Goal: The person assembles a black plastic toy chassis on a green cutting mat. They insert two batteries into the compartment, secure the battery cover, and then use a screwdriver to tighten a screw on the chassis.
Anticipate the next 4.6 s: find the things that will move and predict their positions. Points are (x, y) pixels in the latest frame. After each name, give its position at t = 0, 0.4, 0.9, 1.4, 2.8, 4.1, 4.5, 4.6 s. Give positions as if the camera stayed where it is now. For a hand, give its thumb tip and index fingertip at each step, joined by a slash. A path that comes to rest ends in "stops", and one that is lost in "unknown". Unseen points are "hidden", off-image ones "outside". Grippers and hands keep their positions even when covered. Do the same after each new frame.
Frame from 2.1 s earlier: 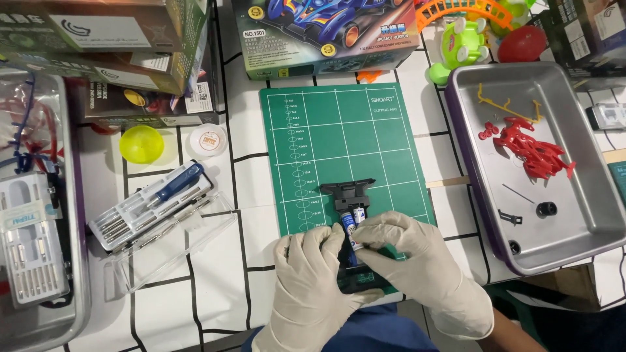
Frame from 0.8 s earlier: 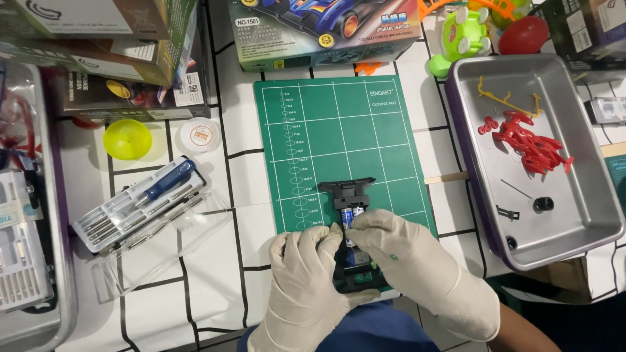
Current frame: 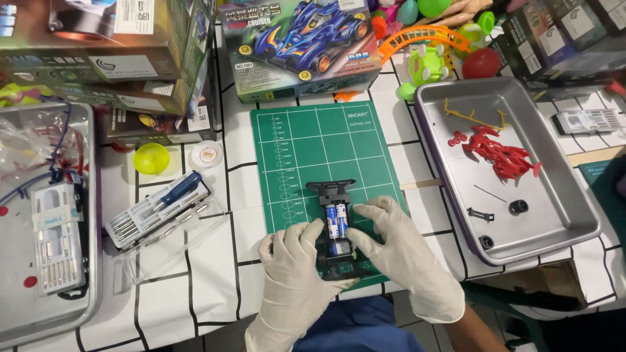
black toy car chassis: (336, 230) (344, 222) (345, 223) (348, 225) (340, 233) (341, 242) stops
blue and white AA battery: (332, 222) (339, 217) (339, 218) (343, 218) (332, 225) (335, 236) stops
blue and white AA battery: (342, 220) (350, 215) (351, 216) (354, 217) (344, 225) (347, 240) stops
left hand: (362, 278)/(319, 224) (366, 267)/(330, 211) (361, 268)/(323, 216) (361, 270)/(329, 218) (343, 230)/(332, 234) (360, 231)/(344, 241) (359, 224)/(352, 244) (357, 222)/(353, 243)
right hand: (352, 230)/(354, 213) (348, 222)/(347, 215) (354, 219)/(349, 216) (341, 226)/(341, 219) (329, 254)/(331, 234) (338, 222)/(343, 224) (329, 227)/(336, 229) (328, 223)/(336, 225)

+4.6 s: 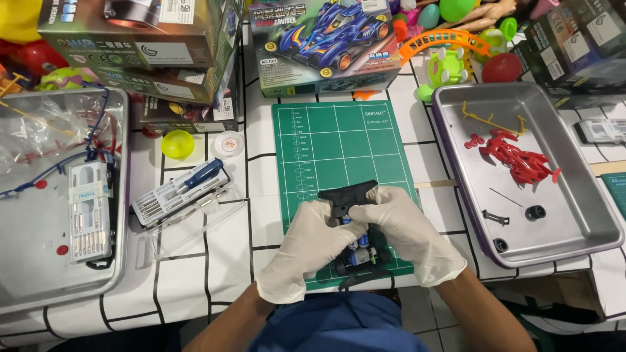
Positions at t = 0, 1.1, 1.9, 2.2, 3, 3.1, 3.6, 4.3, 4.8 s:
black toy car chassis: (356, 233) (355, 234) (355, 229) (354, 230) (360, 248) (364, 251) (363, 248) (362, 239) (356, 233)
left hand: (371, 210)/(366, 230) (370, 226)/(363, 225) (374, 220)/(357, 223) (377, 221)/(363, 217) (355, 255)/(362, 247) (366, 259)/(368, 257) (371, 259)/(359, 264) (365, 271)/(365, 245) (362, 264)/(363, 247)
right hand: (342, 212)/(349, 214) (359, 208)/(361, 204) (360, 199)/(360, 204) (354, 206)/(357, 205) (440, 220)/(425, 209) (435, 246)/(422, 239) (400, 267)/(389, 276) (389, 263)/(394, 266) (399, 261)/(419, 269)

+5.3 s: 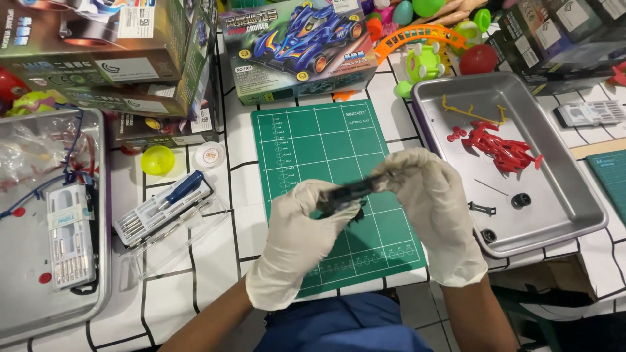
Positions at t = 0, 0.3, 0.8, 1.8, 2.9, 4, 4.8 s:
black toy car chassis: (344, 198) (331, 197) (332, 199) (329, 202) (334, 202) (330, 203) (315, 197)
blue and white AA battery: hidden (325, 192) (329, 193) (331, 195) hidden (367, 189) (24, 230)
blue and white AA battery: hidden (337, 191) (338, 194) (340, 200) (340, 198) (373, 191) (58, 216)
left hand: (358, 205)/(348, 207) (351, 182)/(341, 191) (318, 181)/(323, 194) (319, 182)/(318, 201) (317, 189)/(323, 188) (316, 186)/(322, 197) (213, 216)/(214, 229)
right hand: (427, 160)/(395, 164) (349, 190)/(353, 169) (334, 208)/(325, 171) (329, 209)/(330, 182) (347, 198)/(342, 175) (364, 196)/(375, 185) (8, 223)/outside

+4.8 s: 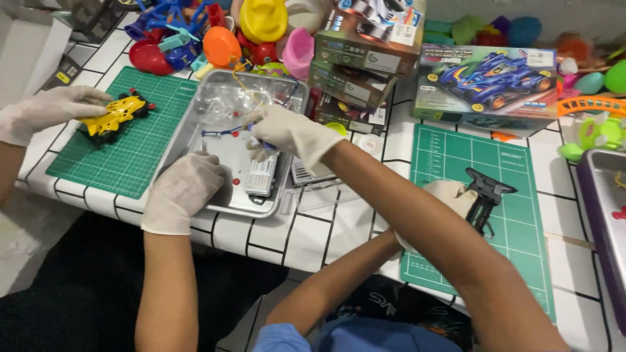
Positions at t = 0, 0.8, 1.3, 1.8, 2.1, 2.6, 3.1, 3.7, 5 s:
black toy car chassis: (481, 205) (473, 213) (479, 222) (487, 229) (485, 231) (479, 232) (483, 237) (491, 233) (506, 238)
blue and white AA battery: (258, 147) (239, 162) stops
blue and white AA battery: (268, 148) (246, 167) stops
left hand: (381, 189)/(377, 199) (249, 167)/(250, 170) (481, 204)/(485, 200) (500, 215)/(501, 209) (496, 215)/(495, 212) (487, 213)/(487, 211) (499, 211)/(482, 213) (498, 216)/(485, 212) (477, 255)/(503, 246)
right hand: (256, 138)/(243, 126) (242, 126)/(237, 124) (546, 220)/(548, 205) (496, 219)/(494, 216) (494, 218)/(492, 222) (492, 222)/(491, 225) (496, 220)/(496, 224) (494, 226)/(497, 220) (520, 272)/(535, 256)

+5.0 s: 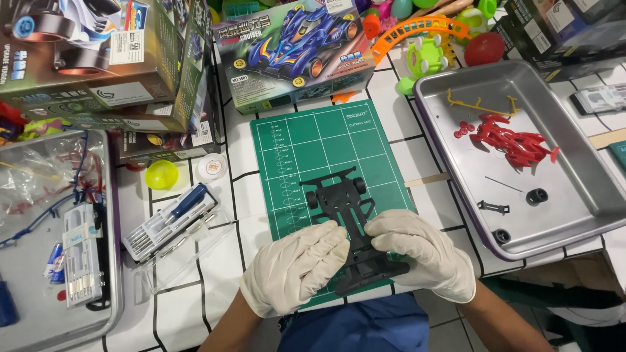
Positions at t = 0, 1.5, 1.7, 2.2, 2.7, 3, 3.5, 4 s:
black toy car chassis: (351, 230) (336, 215) (336, 215) (335, 214) (335, 216) (333, 211) (339, 203) (339, 203)
left hand: (332, 260)/(347, 245) (329, 188)/(319, 209) (327, 187)/(318, 208) (333, 184)/(322, 209) (325, 184)/(317, 205) (319, 187)/(320, 202) (323, 195)/(324, 175) (355, 229)/(336, 178)
right hand: (376, 257)/(379, 240) (330, 198)/(335, 189) (331, 194)/(333, 189) (340, 191)/(345, 182) (350, 185)/(346, 179) (375, 207)/(362, 196) (361, 232)/(364, 207) (363, 231)/(364, 212)

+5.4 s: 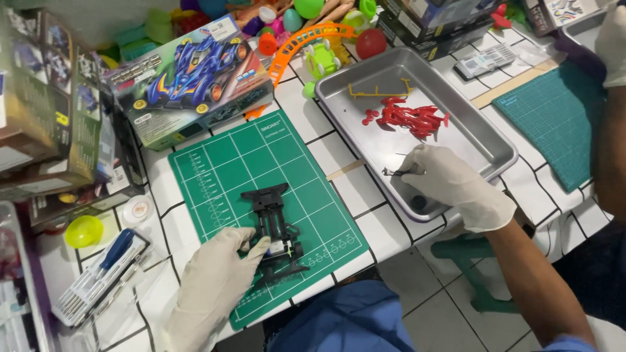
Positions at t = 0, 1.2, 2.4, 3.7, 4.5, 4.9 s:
black toy car chassis: (274, 233) (273, 224) (272, 212) (274, 220) stops
small black battery cover clip: (397, 172) (263, 213) (273, 201) (266, 198) (267, 194) (257, 201)
left hand: (264, 240)/(255, 242) (258, 220)/(263, 223) (268, 204)/(260, 202) (265, 210)/(266, 202) (251, 231)/(254, 225) (251, 228)/(255, 230)
right hand: (405, 177)/(405, 176) (285, 219)/(277, 208) (284, 207)/(287, 195) (283, 205)/(273, 195) (276, 195)/(277, 196) (270, 202)/(265, 201)

